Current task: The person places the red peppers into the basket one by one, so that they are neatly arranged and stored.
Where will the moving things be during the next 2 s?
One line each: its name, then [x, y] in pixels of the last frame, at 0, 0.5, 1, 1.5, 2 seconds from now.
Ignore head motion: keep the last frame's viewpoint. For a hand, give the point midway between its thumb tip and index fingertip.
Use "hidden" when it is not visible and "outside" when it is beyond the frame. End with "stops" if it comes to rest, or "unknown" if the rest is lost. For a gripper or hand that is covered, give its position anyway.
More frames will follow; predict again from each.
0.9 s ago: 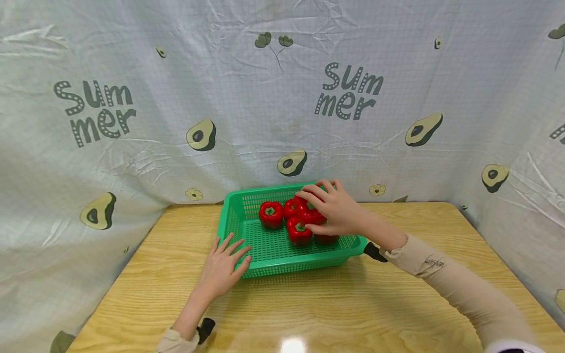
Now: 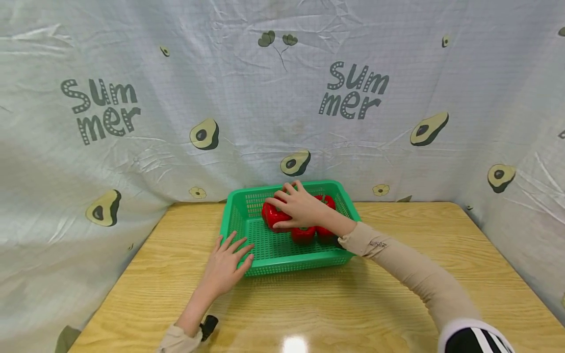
red bell pepper: [278, 216] [276, 224] [276, 230] stops
right hand: [266, 214] [263, 226] [265, 235] [267, 240] [266, 240]

